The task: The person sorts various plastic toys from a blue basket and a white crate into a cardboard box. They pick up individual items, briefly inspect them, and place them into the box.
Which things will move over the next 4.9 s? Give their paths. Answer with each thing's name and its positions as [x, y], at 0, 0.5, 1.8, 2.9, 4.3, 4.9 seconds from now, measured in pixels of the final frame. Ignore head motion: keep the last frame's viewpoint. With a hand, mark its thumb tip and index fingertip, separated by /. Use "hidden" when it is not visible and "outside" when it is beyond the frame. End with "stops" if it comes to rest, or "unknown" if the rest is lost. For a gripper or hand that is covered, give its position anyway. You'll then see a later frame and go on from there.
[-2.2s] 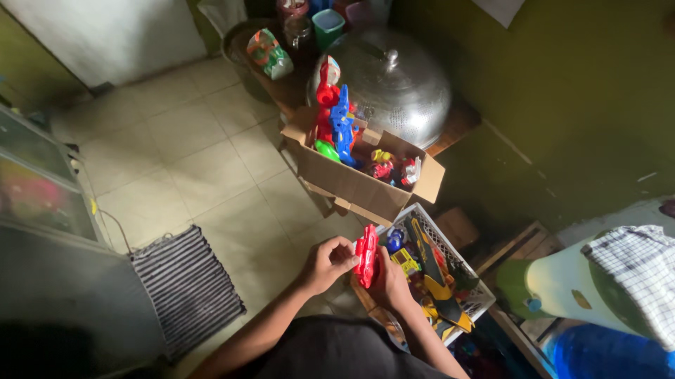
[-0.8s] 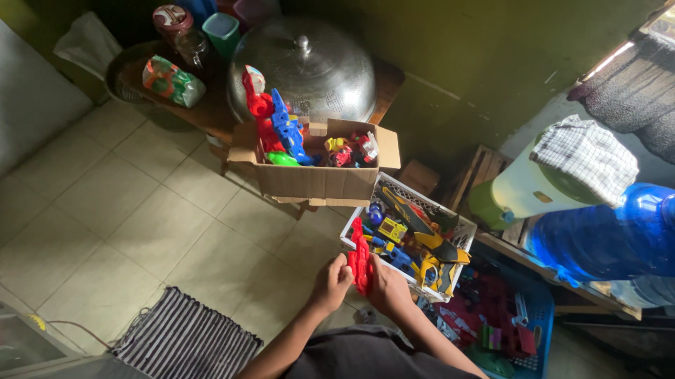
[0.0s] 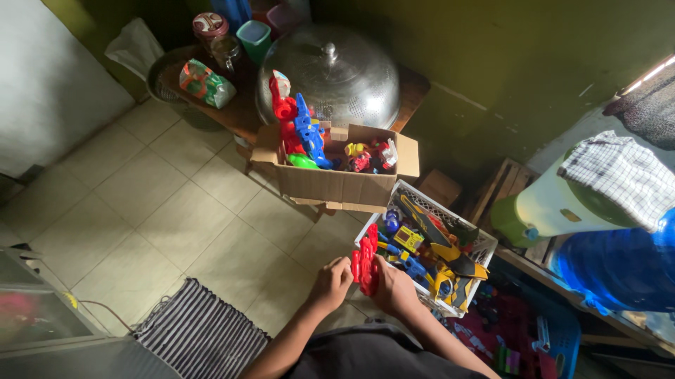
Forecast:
red plastic toy gun: [366, 265] [379, 262] [393, 272] [396, 271] [407, 277] [413, 279]
left hand: [349, 267]/[347, 269] [359, 269]/[355, 268] [377, 298]/[372, 291] [379, 284]/[377, 277] [377, 272]/[387, 265] [375, 270]/[378, 268]
right hand: [367, 284]/[374, 258] [377, 284]/[384, 252] [387, 291]/[398, 253] [391, 287]/[402, 252] [399, 297]/[407, 260] [398, 301]/[408, 266]

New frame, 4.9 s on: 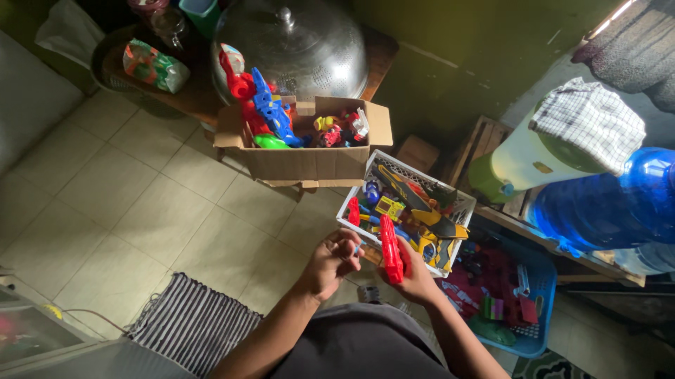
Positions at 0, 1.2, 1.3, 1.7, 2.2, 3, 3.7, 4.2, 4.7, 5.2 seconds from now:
red plastic toy gun: [390, 249] [388, 251] [387, 251] [384, 251] [385, 251] [383, 254] [382, 261] [387, 249] [387, 244] [386, 243]
left hand: [350, 246]/[354, 244] [367, 263]/[367, 257] [367, 262]/[366, 257] [367, 264]/[366, 258] [368, 263]/[366, 260] [367, 267]/[365, 263] [358, 278]/[370, 261] [368, 263]/[376, 245] [369, 250]/[371, 239] [370, 248]/[368, 238]
right hand: [377, 272]/[384, 237] [384, 269]/[393, 228] [384, 269]/[392, 229] [385, 267]/[392, 229] [385, 272]/[393, 230] [385, 275]/[393, 238] [380, 283]/[377, 248] [382, 271]/[393, 232] [381, 264]/[397, 227] [381, 264]/[395, 223]

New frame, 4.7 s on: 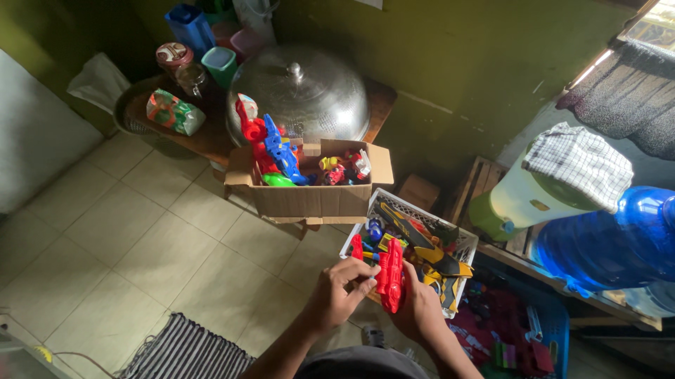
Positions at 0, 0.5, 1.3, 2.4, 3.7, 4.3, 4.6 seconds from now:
red plastic toy gun: [391, 276] [390, 275] [380, 285] [369, 285] [378, 273] [373, 259] [366, 251]
left hand: [373, 281]/[375, 270] [374, 279]/[372, 269] [369, 295]/[368, 283] [364, 273]/[358, 270] [372, 263]/[366, 262] [361, 259]/[358, 247] [341, 254]/[340, 245]
right hand: [386, 298]/[401, 260] [386, 297]/[399, 256] [381, 311]/[382, 271] [375, 303]/[373, 283] [380, 289]/[379, 264] [382, 272]/[378, 262] [374, 261]/[370, 255]

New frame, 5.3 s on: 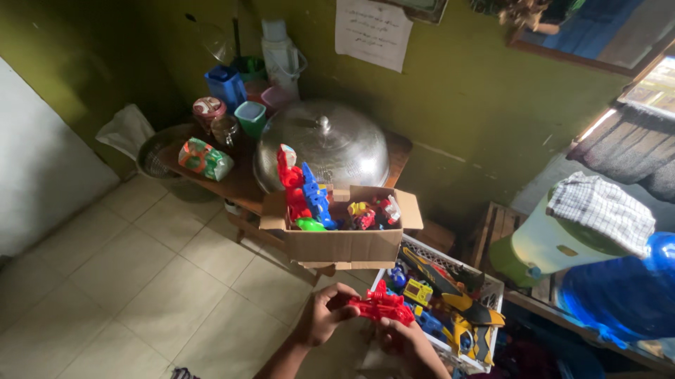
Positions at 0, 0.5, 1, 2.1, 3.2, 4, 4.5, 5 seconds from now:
red plastic toy gun: [382, 307] [348, 272] [365, 234] [322, 206] [326, 198] hidden hidden hidden
left hand: [358, 310]/[356, 300] [346, 279]/[344, 268] [363, 242]/[360, 229] [303, 235]/[298, 230] [360, 282]/[380, 260] outside outside outside
right hand: [386, 319]/[384, 312] [375, 285]/[374, 265] [371, 250]/[372, 237] [334, 213]/[333, 210] [411, 301]/[434, 290] outside outside outside

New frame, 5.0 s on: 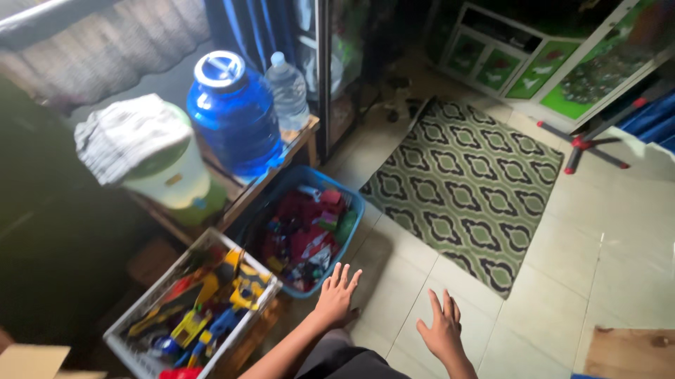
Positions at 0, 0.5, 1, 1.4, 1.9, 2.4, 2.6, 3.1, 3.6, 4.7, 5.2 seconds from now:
blue plastic basket: [302, 232] [302, 232] [302, 232] [302, 232] [302, 232] [302, 232] [302, 232] [307, 210] [308, 221] [341, 227] [341, 227]
blue and yellow toy robot: hidden hidden hidden hidden hidden hidden hidden hidden [290, 247] [296, 251] [319, 217]
left hand: [359, 312]/[359, 270] [373, 249]/[364, 211] [376, 228]/[348, 206] [367, 269]/[332, 261] [355, 264]/[325, 255] [365, 259]/[346, 260] [363, 262]/[346, 264] [342, 266]/[329, 265] [351, 273]/[340, 275] [306, 254]/[302, 254] [324, 225]/[323, 228]
right hand: [418, 322]/[431, 289] [427, 231]/[432, 202] [427, 199]/[413, 175] [406, 188]/[390, 169] [387, 193]/[373, 182] [376, 216]/[362, 212] [371, 224]/[360, 218] [369, 240]/[356, 235] [374, 243]/[359, 239] [350, 214]/[347, 215] [350, 217]/[349, 217]

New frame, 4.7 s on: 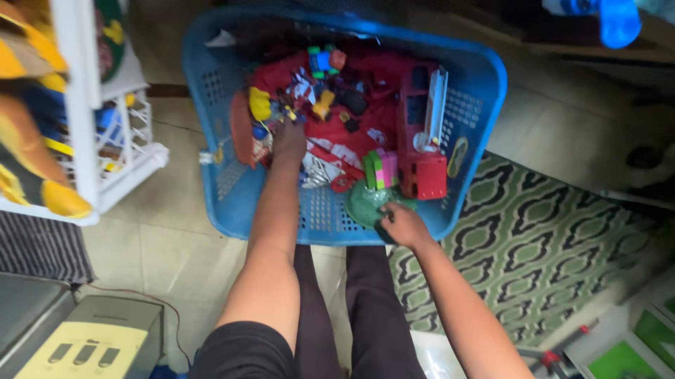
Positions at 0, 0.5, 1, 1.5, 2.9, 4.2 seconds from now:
blue and yellow toy robot: [288, 114] [347, 175] outside hidden hidden hidden
left hand: [298, 130]/[298, 121] [342, 176]/[336, 174] [353, 341]/[346, 328] unknown
right hand: [384, 220]/[384, 209] [374, 227]/[377, 217] [381, 343]/[359, 312] outside unknown

